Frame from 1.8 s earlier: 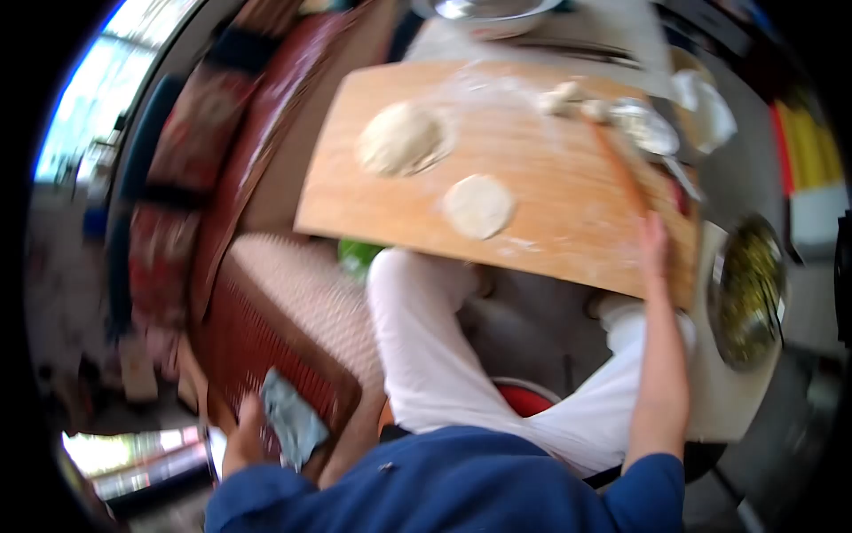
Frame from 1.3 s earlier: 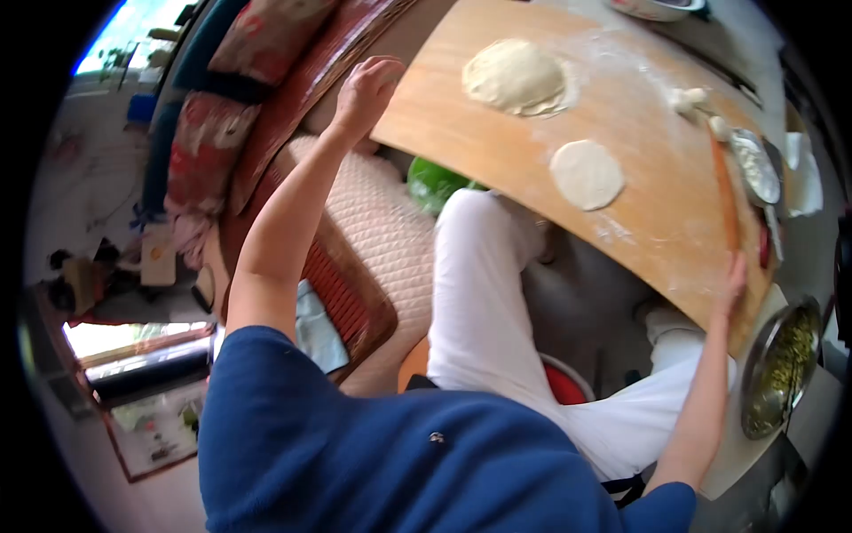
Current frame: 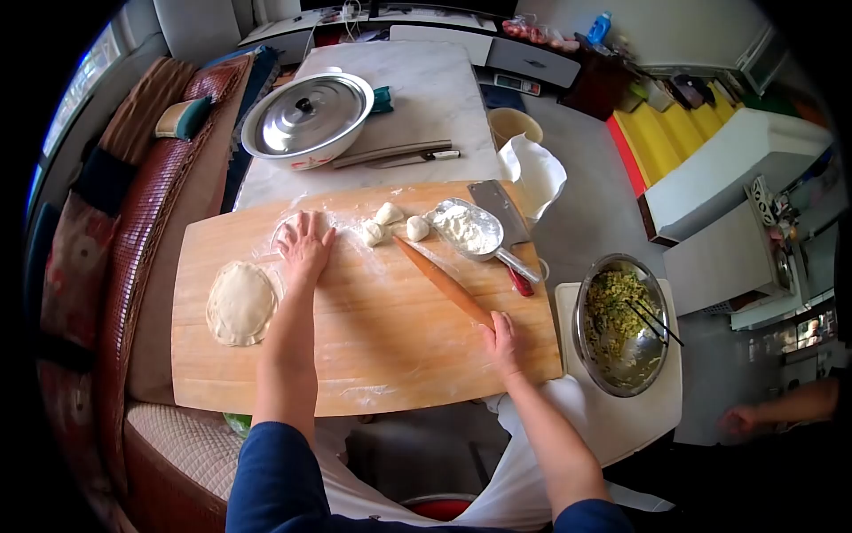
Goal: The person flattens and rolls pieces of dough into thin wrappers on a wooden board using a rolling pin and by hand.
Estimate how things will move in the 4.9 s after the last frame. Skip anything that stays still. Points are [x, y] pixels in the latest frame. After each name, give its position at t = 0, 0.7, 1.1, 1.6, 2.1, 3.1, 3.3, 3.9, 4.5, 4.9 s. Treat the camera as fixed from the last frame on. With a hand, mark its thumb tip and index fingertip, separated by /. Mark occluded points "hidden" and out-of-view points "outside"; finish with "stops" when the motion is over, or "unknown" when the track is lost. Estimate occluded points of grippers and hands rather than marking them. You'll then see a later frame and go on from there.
wooden rolling pin: [446, 284] [449, 282] [426, 338] [437, 302] [437, 300] [404, 308] [428, 365] [416, 356] [396, 321] [413, 351]
flat round dough wrapper: [301, 236] [384, 356] [398, 351] [404, 349] [407, 339] [380, 383] stops
left hand: [334, 232]/[313, 213] [394, 358]/[378, 324] [361, 352]/[342, 323] [385, 337]/[375, 319] [399, 322]/[395, 312] [366, 295]/[344, 269] [393, 400]/[385, 360] [389, 386]/[372, 348] [355, 321]/[336, 291] [381, 365]/[365, 331]
right hand: [480, 326]/[490, 311] [481, 323]/[492, 310] [480, 354]/[484, 339] [477, 339]/[485, 324] [478, 339]/[487, 324] [445, 306]/[440, 292] [460, 351]/[455, 335] [455, 348]/[446, 332] [441, 316]/[433, 301] [456, 343]/[447, 328]

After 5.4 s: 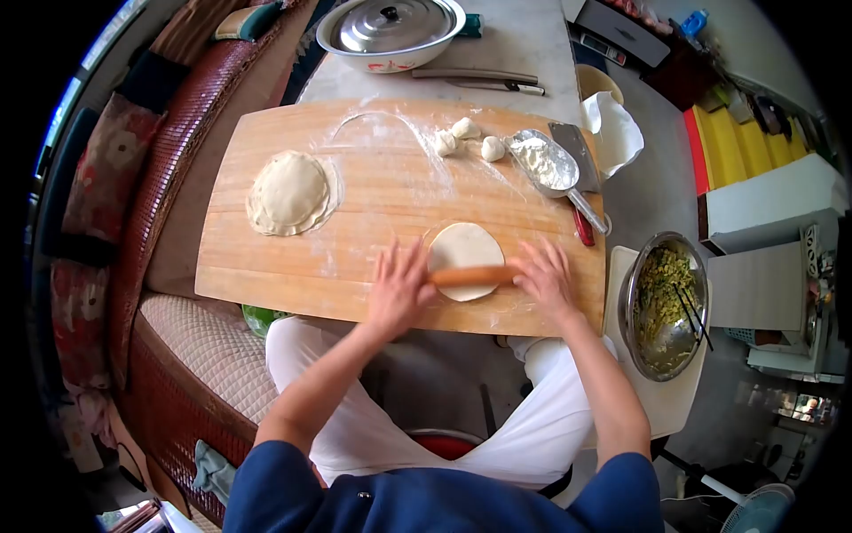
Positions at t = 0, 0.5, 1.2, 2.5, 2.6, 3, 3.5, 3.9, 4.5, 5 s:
wooden rolling pin: [471, 276] [471, 271] [482, 251] [471, 238] [481, 236] [502, 239] [550, 214] [543, 206] [448, 220] [461, 230]
flat round dough wrapper: [466, 261] [466, 261] [466, 261] [466, 261] [466, 261] [466, 261] [460, 248] [486, 230] [460, 259] [460, 259]
left hand: [433, 288]/[427, 248] [431, 281]/[425, 243] [441, 260]/[429, 225] [427, 233]/[413, 199] [434, 228]/[421, 194] [456, 255]/[437, 214] [463, 252]/[456, 218] [474, 245]/[478, 209] [410, 232]/[384, 198] [420, 228]/[398, 193]
right hand: [516, 279]/[513, 262] [518, 275]/[513, 256] [526, 252]/[523, 236] [514, 241]/[511, 222] [526, 241]/[521, 226] [547, 277]/[554, 260] [575, 273]/[580, 263] [571, 263]/[580, 250] [491, 225]/[488, 210] [503, 232]/[502, 216]

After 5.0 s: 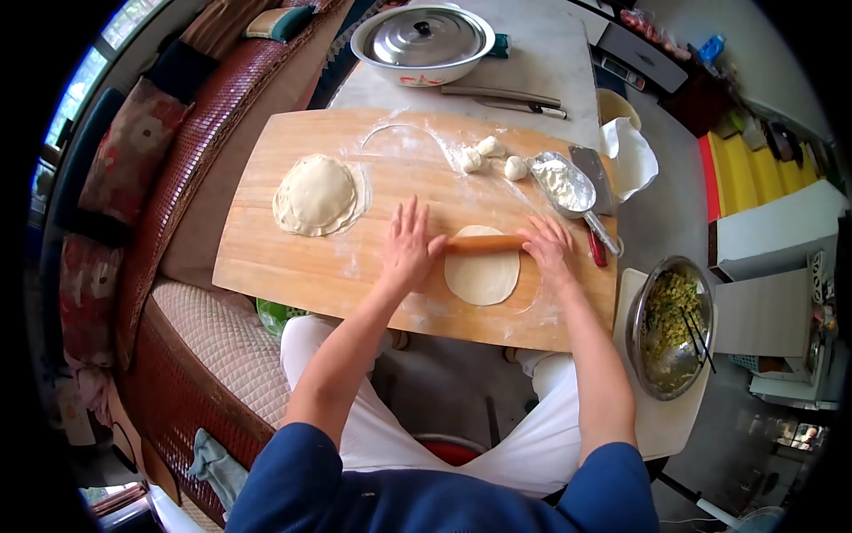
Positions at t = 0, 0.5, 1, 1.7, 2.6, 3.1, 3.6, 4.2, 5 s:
wooden rolling pin: [482, 244] [485, 246] [495, 253] [497, 305] [498, 276] [533, 201] [570, 221] [564, 228] [498, 280]
flat round dough wrapper: [482, 265] [482, 265] [482, 265] [482, 265] [482, 265] [502, 277] [464, 220] [504, 288] [467, 272]
left hand: [443, 240]/[424, 204] [445, 243]/[425, 207] [455, 252]/[443, 215] [461, 344]/[462, 299] [466, 283]/[458, 243] [512, 289]/[512, 253] [468, 230]/[454, 198] [510, 320]/[515, 278] [433, 285]/[424, 243]
right hand: [522, 249]/[521, 233] [526, 250]/[525, 236] [535, 256]/[533, 243] [537, 300]/[534, 281] [538, 278]/[537, 257] [553, 245]/[563, 233] [581, 278]/[589, 269] [580, 282]/[586, 273] [540, 309]/[548, 291]

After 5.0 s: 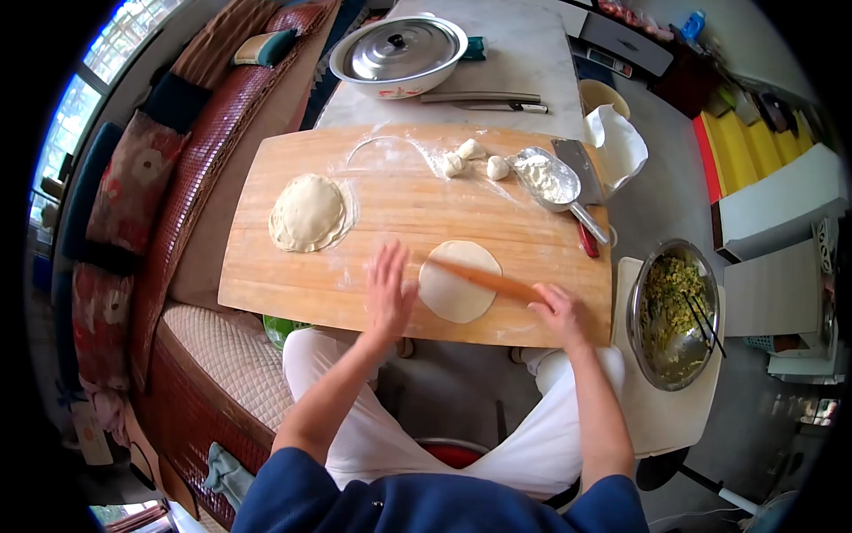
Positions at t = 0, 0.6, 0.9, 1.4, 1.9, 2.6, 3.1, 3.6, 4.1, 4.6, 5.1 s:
wooden rolling pin: [486, 280] [468, 292] [452, 235] [453, 232] [457, 228] [472, 298] [463, 298] [463, 287] [513, 224] [468, 252] [465, 250]
flat round dough wrapper: [459, 282] [459, 282] [459, 282] [459, 282] [459, 282] [459, 282] [459, 282] [459, 282] [439, 269] [442, 261] [442, 261]
left hand: [421, 289]/[407, 249] [435, 323]/[424, 275] [415, 232]/[394, 199] [417, 224]/[397, 194] [422, 207]/[400, 176] [424, 330]/[426, 289] [433, 359]/[419, 301] [435, 327]/[422, 277] [473, 282]/[467, 240] [433, 266]/[421, 224] [429, 254]/[405, 216]
right hand: [530, 306]/[538, 287] [507, 282]/[504, 264] [492, 237]/[489, 220] [492, 232]/[488, 215] [493, 237]/[493, 215] [525, 308]/[527, 289] [510, 296]/[502, 276] [507, 282]/[502, 262] [544, 268]/[555, 255] [515, 252]/[512, 238] [512, 255]/[510, 238]

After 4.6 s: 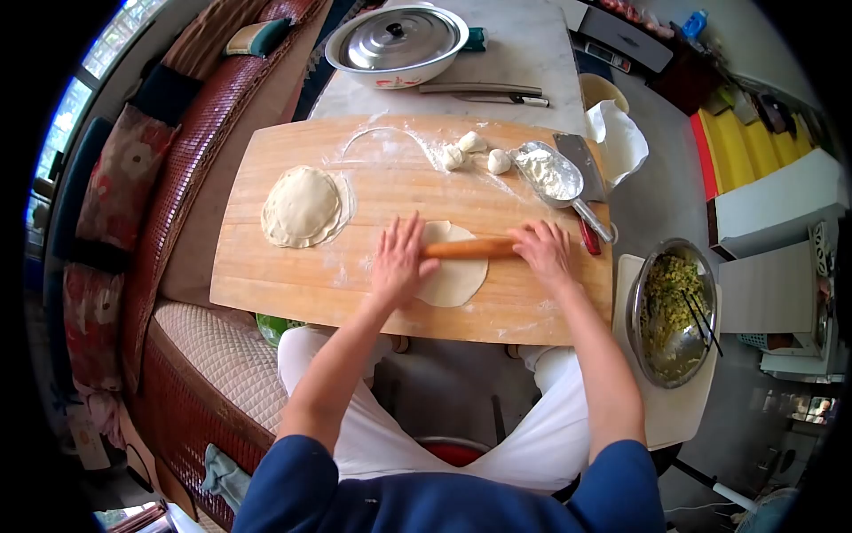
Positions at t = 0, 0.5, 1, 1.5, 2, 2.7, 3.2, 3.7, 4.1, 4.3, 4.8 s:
wooden rolling pin: [469, 248] [466, 246] [462, 246] [452, 257] [461, 266] [469, 193] [491, 207] [504, 208] [519, 203] stops
flat round dough wrapper: [446, 265] [446, 265] [446, 265] [446, 265] [446, 265] [446, 265] [445, 252] [359, 208] [303, 206] stops
left hand: [432, 263]/[420, 219] [428, 250]/[404, 211] [417, 249]/[394, 210] [411, 263]/[388, 224] [426, 290]/[408, 250] [422, 229]/[402, 200] [428, 238]/[409, 228] [340, 185]/[332, 182] [399, 175]/[386, 147] [469, 166]/[459, 143] [473, 176]/[473, 162]
right hand: [517, 249]/[514, 234] [514, 252]/[512, 235] [510, 248]/[505, 230] [501, 262]/[494, 236] [506, 273]/[502, 252] [505, 229]/[512, 212] [523, 241]/[532, 231] [533, 255]/[544, 245] [542, 253]/[548, 245] stops

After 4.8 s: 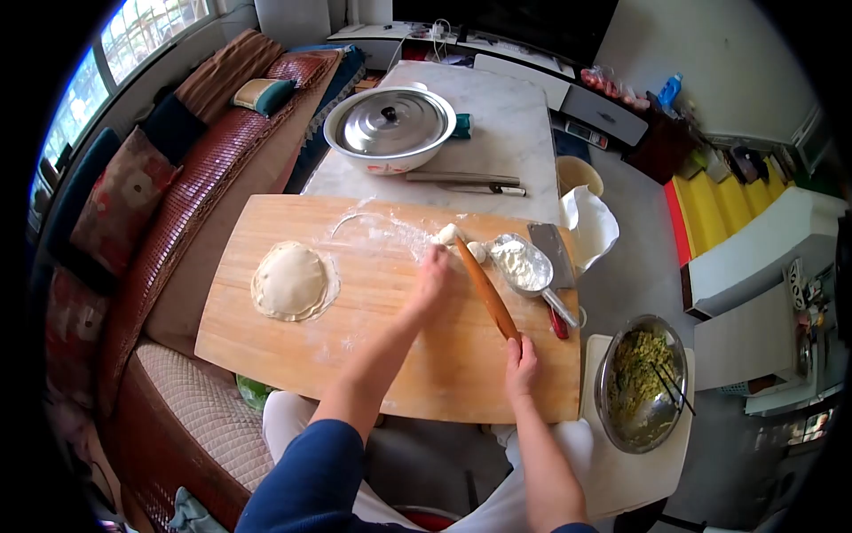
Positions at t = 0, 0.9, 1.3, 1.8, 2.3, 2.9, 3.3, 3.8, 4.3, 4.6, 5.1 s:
wooden rolling pin: [487, 292] [483, 295] [483, 295] [490, 289] [487, 293] [486, 295] [487, 295] [460, 349] [455, 374] [451, 340] [453, 350]
small dough piece: [437, 263] [429, 333] [428, 335] [476, 325] [442, 356] [442, 356] [438, 277] [444, 359] stops
left hand: [450, 267]/[451, 254] [445, 329]/[435, 300] [437, 342]/[430, 331] [500, 331]/[495, 305] [457, 326]/[455, 295] [442, 348]/[436, 319] [459, 286]/[442, 260] [412, 373]/[397, 335] [422, 396]/[415, 354] [421, 342]/[404, 299] [426, 358]/[411, 316]
right hand: [511, 340]/[516, 333] [507, 338]/[515, 332] [508, 338]/[516, 332] [514, 337]/[519, 333] [511, 338]/[516, 334] [510, 338]/[515, 333] [512, 337]/[518, 333] [499, 377]/[509, 362] [493, 383]/[494, 368] [487, 346]/[486, 331] [488, 356]/[488, 343]

